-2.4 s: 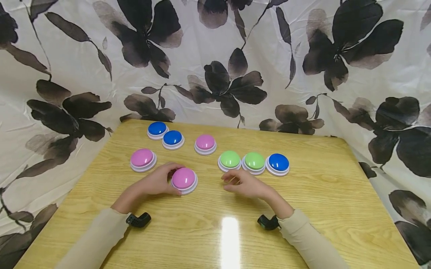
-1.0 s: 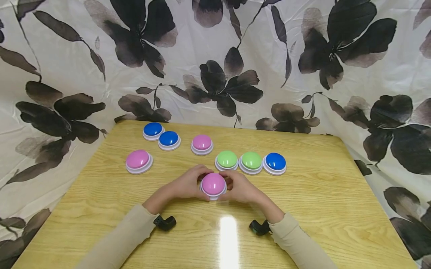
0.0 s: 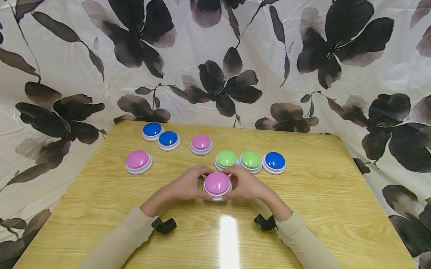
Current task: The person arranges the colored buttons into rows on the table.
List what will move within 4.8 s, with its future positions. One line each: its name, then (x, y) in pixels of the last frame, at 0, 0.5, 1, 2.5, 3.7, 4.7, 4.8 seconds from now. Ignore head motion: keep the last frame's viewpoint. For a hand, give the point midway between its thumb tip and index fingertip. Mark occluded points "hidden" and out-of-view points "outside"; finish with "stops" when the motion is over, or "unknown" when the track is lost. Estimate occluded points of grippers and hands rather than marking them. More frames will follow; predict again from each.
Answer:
pink button with white base: (217, 185) (229, 176) (263, 154) (304, 151) (300, 160) stops
left hand: (210, 185) (222, 176) (253, 156) (294, 151) (290, 159) stops
right hand: (214, 185) (224, 177) (255, 157) (295, 151) (291, 160) stops

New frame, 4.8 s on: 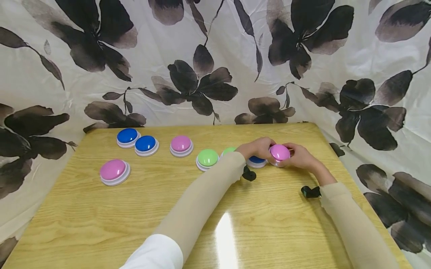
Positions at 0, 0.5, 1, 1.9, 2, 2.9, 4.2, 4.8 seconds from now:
left hand: (270, 154) (269, 153) (256, 140) (208, 150) (201, 155) (165, 154) (170, 150) (171, 149)
right hand: (271, 154) (271, 153) (273, 147) (246, 160) (241, 164) (216, 183) (181, 149) (178, 146)

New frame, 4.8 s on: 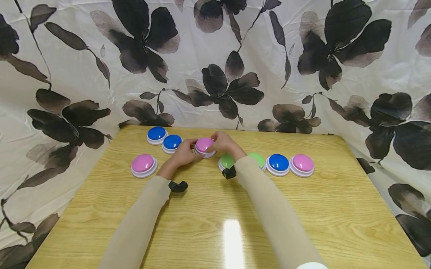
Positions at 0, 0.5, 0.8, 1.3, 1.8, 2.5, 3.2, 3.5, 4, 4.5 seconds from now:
pink button with white base: (205, 146) (205, 146) (205, 146) (207, 143) (211, 139) (219, 151) (226, 166) (228, 171) (229, 176) (231, 182)
left hand: (196, 147) (197, 147) (197, 147) (198, 143) (202, 140) (210, 153) (216, 168) (218, 171) (220, 177) (221, 183)
right hand: (203, 145) (204, 147) (203, 147) (204, 144) (208, 141) (216, 154) (223, 169) (224, 173) (226, 179) (226, 185)

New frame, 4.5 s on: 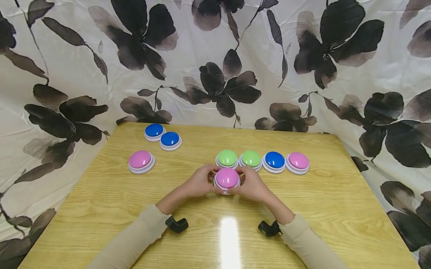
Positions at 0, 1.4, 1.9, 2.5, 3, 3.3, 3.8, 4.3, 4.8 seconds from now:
left hand: (217, 180) (218, 182) (215, 179) (180, 164) (141, 159) (129, 161) (130, 165) (132, 164) (136, 165)
right hand: (222, 182) (222, 183) (223, 183) (226, 177) (218, 183) (217, 186) (209, 190) (205, 189) (190, 185)

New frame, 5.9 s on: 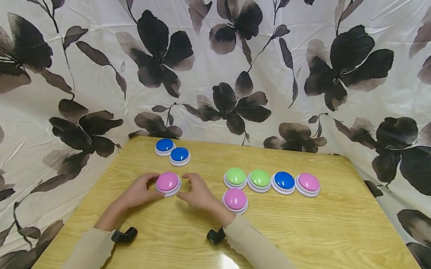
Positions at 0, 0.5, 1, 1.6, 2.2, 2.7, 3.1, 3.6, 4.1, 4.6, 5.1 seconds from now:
pink button with white base: (168, 183) (171, 185) (174, 189) (178, 187) (198, 180) (219, 179) (236, 182) (254, 187) (263, 192) (265, 195) (267, 197)
left hand: (158, 184) (162, 187) (165, 190) (169, 187) (187, 181) (207, 179) (223, 182) (241, 187) (249, 192) (252, 195) (254, 197)
right hand: (174, 184) (174, 183) (172, 189) (175, 187) (193, 180) (214, 180) (230, 182) (248, 187) (257, 192) (259, 195) (260, 197)

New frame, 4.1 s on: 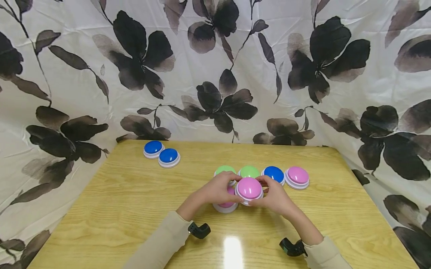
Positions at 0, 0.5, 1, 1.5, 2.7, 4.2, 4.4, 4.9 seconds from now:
pink button with white base: (249, 189) (252, 191) (254, 193) (253, 197) stops
left hand: (238, 190) (241, 192) (243, 194) (243, 198) (241, 200) (195, 171) (183, 166) (161, 159)
right hand: (245, 189) (247, 192) (248, 194) (247, 197) (247, 200) (236, 190) (232, 191) (214, 195)

